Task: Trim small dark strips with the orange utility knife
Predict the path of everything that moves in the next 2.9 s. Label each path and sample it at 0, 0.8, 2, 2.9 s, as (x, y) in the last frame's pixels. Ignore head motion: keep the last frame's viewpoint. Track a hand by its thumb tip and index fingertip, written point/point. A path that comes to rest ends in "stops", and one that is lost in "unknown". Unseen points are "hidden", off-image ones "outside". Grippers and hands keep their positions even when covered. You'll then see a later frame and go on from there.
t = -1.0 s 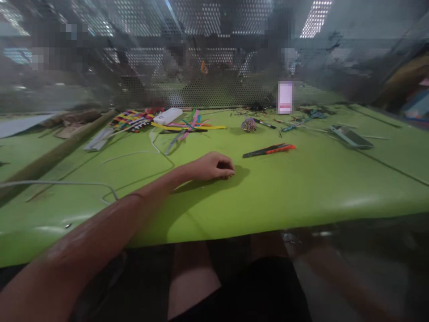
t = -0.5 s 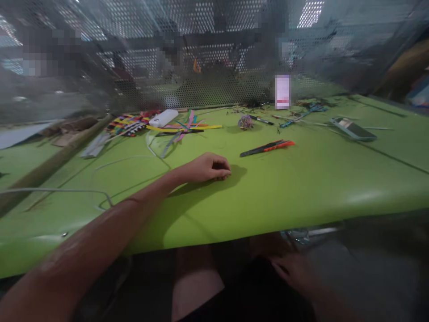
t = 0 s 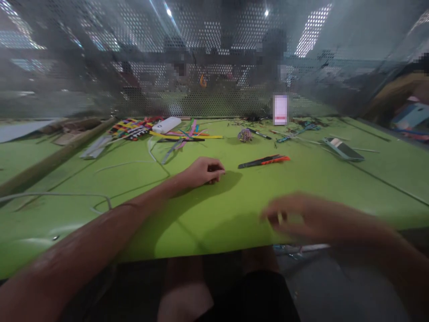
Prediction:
left hand: (225, 174)/(222, 176) (225, 167)/(221, 169) (221, 159)/(218, 163) (225, 169)/(222, 167)
right hand: (269, 206)/(263, 208) (229, 165)/(229, 165) (226, 162)/(227, 167) (226, 166)/(226, 170)

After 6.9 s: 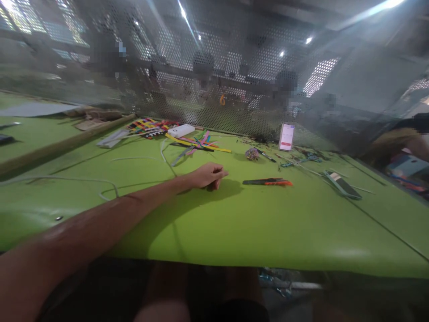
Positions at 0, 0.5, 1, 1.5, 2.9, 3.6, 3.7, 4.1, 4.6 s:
small thin dark strip: hidden (226, 174) (217, 178) (225, 175) hidden hidden hidden hidden hidden
left hand: (231, 174)/(218, 182) (231, 175)/(218, 181) (228, 173)/(224, 172) (226, 173)/(223, 173) (220, 177)/(224, 175) (240, 178)/(237, 173) (238, 174)/(234, 173) (233, 172)/(225, 174) (223, 173)/(221, 174)

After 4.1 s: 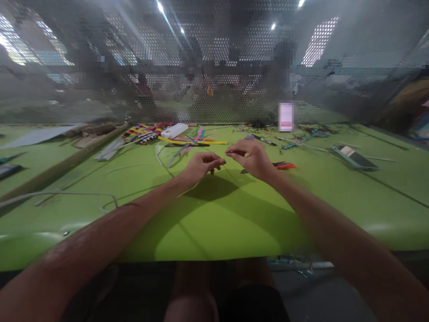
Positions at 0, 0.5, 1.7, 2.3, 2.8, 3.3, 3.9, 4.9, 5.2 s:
orange utility knife: (278, 165) (278, 165) (278, 165) (278, 165) (263, 166) (221, 172) stops
small thin dark strip: hidden hidden hidden hidden hidden hidden (216, 176) (224, 171) (220, 172)
left hand: (229, 162)/(223, 166) (221, 166)/(220, 166) (215, 158)/(213, 159) (212, 159)/(211, 158) (219, 162)/(218, 163) (219, 170)/(218, 170) (215, 169)/(216, 169) stops
right hand: (227, 154)/(224, 155) (232, 153)/(229, 155) (262, 154)/(264, 159) (270, 156)/(262, 157) (277, 165)/(272, 162) (241, 171)/(238, 173) (236, 168)/(231, 166) (237, 171)/(233, 167) (236, 172)/(233, 169)

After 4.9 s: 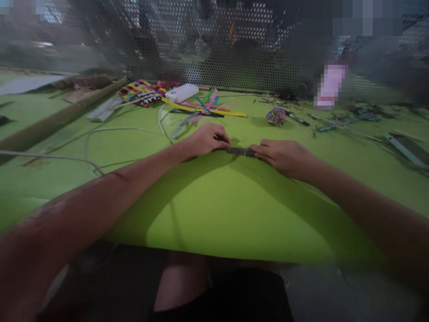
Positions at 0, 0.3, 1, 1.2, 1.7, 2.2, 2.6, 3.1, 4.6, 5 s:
orange utility knife: (249, 152) (250, 153) (251, 156) (251, 156) (268, 140) (270, 137) (274, 132) (300, 118) (265, 149) (264, 150)
small thin dark strip: (240, 150) (235, 151) (225, 155) (225, 157) hidden hidden hidden hidden hidden hidden
left hand: (229, 146)/(230, 147) (230, 145)/(231, 147) (229, 141)/(230, 145) (229, 142)/(229, 143) (230, 139)/(229, 141) (229, 131)/(224, 130) (222, 131)/(232, 124) (208, 163)/(204, 164) (273, 157)/(256, 159) (269, 158)/(257, 159)
right hand: (256, 153)/(250, 147) (256, 154)/(250, 150) (258, 156)/(251, 154) (256, 157)/(251, 154) (269, 141)/(261, 140) (272, 137)/(266, 135) (274, 132)/(269, 131) (283, 118)/(293, 118) (261, 143)/(266, 154) (264, 143)/(264, 152)

